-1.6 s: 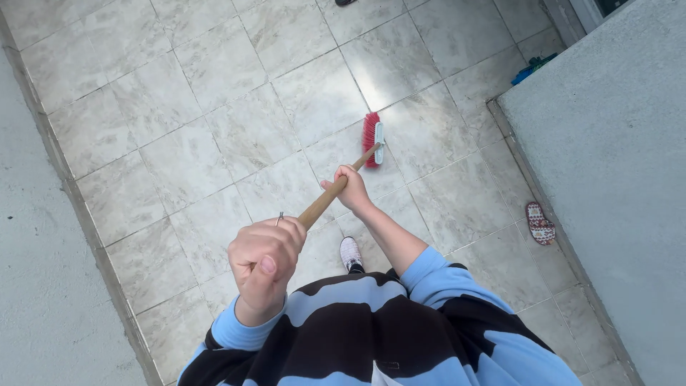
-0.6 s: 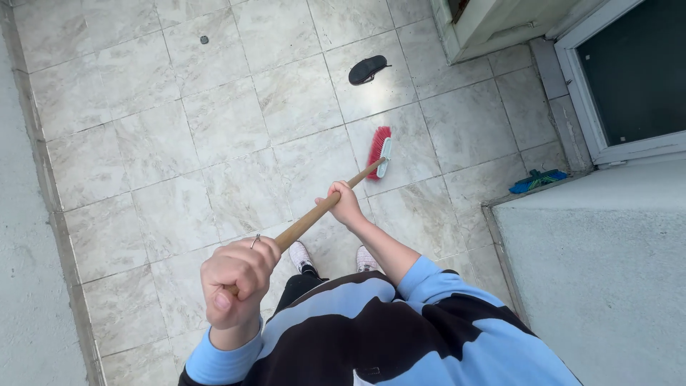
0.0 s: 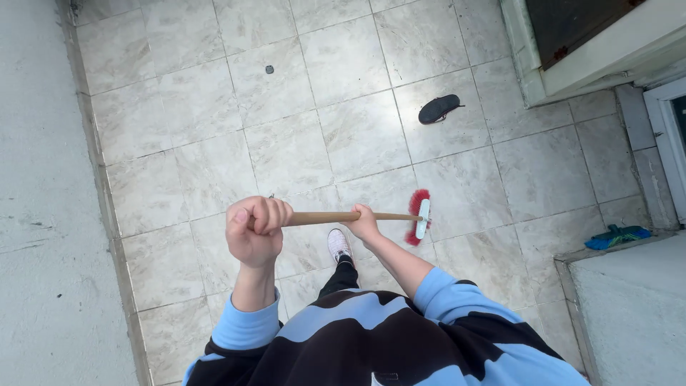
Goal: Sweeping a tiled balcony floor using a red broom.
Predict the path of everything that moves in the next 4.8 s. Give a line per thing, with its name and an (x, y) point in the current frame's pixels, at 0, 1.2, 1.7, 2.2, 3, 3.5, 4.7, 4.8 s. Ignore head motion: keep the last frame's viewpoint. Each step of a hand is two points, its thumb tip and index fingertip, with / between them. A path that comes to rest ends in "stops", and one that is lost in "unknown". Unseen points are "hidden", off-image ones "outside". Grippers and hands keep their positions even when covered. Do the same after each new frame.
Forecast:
red broom with wooden handle: (382, 217) (302, 199) (306, 265) (298, 338) outside (133, 364) outside outside
left hand: (260, 208)/(263, 233) (336, 347)/(327, 329) outside outside outside outside outside outside
right hand: (343, 217)/(356, 216) (322, 261)/(317, 243) (345, 321)/(338, 317) outside outside outside outside outside

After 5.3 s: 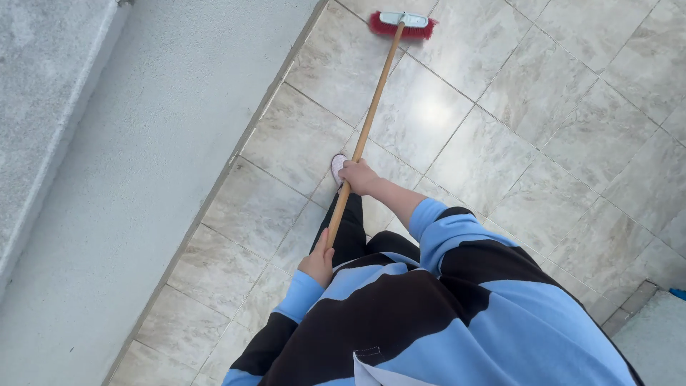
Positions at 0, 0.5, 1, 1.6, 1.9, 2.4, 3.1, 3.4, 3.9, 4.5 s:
red broom with wooden handle: (371, 114) (360, 284) (425, 255) outside (377, 364) outside outside outside outside outside
left hand: (330, 256)/(326, 232) outside (364, 359)/(364, 333) outside outside outside outside outside outside outside
right hand: (351, 189)/(347, 186) (315, 359)/(320, 343) (385, 282)/(389, 279) outside (342, 371)/(348, 368) outside outside outside outside outside

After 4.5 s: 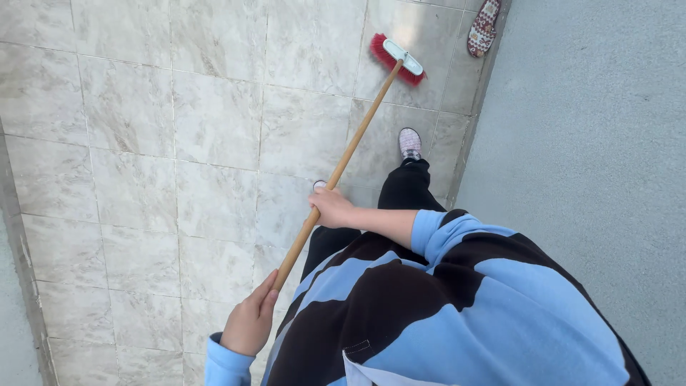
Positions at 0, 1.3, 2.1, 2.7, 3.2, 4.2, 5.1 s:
red broom with wooden handle: (350, 149) (413, 4) outside outside outside outside outside
left hand: (278, 287)/(280, 268) (416, 168)/(399, 149) (274, 66)/(273, 65) outside outside outside outside
right hand: (315, 218)/(319, 209) (397, 103)/(407, 89) (295, 18)/(291, 8) outside outside outside outside

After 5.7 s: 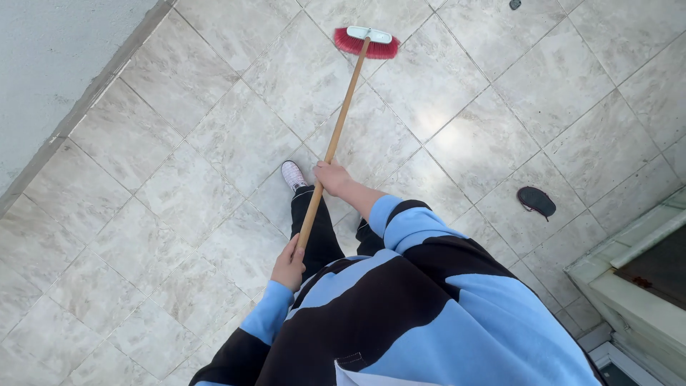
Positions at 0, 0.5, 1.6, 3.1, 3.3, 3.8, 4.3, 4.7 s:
red broom with wooden handle: (340, 123) (278, 46) outside outside outside outside outside outside
left hand: (302, 250)/(300, 236) (235, 136)/(249, 155) (433, 0)/(419, 15) outside outside outside outside outside
right hand: (319, 187)/(321, 178) (259, 105)/(271, 93) outside outside outside outside outside outside

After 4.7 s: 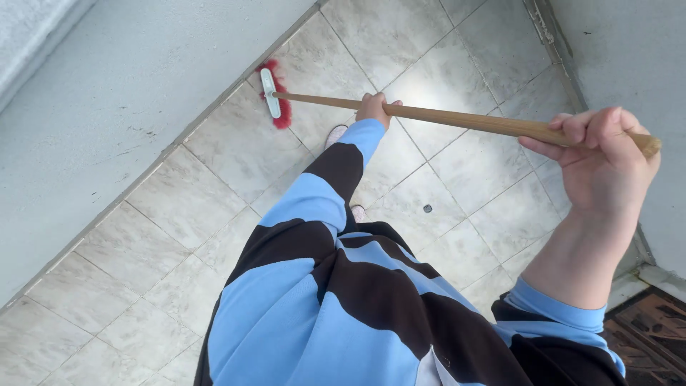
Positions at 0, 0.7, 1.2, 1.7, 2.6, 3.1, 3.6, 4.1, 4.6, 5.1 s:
red broom with wooden handle: (348, 104) (358, 131) (595, 83) (487, 180) (500, 360) outside (373, 339) (417, 284) (364, 283) (425, 374)
left hand: (398, 103)/(382, 113) (373, 144)/(358, 150) (594, 102)/(563, 106) (482, 169)/(467, 181) outside/(486, 384) outside (400, 324)/(375, 322) outside/(340, 352) (391, 217)/(357, 232) outside
right hand: (607, 107)/(583, 135) (547, 145)/(537, 165) outside outside outside (392, 345)/(389, 348) (357, 280)/(350, 287) (377, 205)/(372, 218) (337, 216)/(330, 232) (371, 274)/(369, 291)

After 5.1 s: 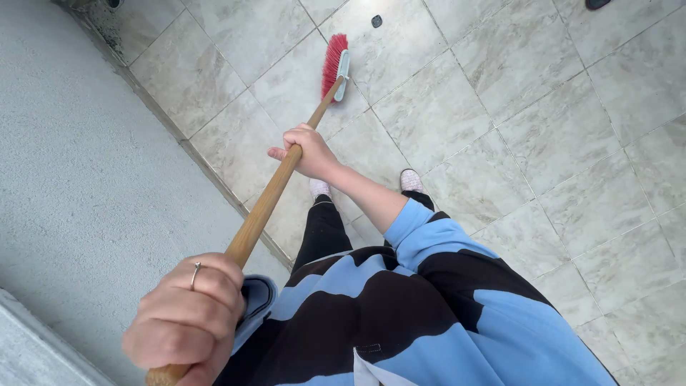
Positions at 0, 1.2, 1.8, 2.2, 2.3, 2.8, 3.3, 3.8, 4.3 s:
red broom with wooden handle: (315, 118) (338, 171) (368, 363) (332, 308) (336, 309) (373, 361) (337, 290) (440, 314) (623, 207)
left hand: (205, 373)/(214, 347) (343, 346)/(368, 332) outside outside outside outside outside/(401, 374) outside (563, 283)/(538, 266)
right hand: (272, 153)/(299, 156) (329, 195)/(337, 189) outside (355, 315)/(350, 310) (359, 315)/(354, 309) outside (367, 298)/(361, 290) (425, 331)/(430, 317) (538, 191)/(550, 196)

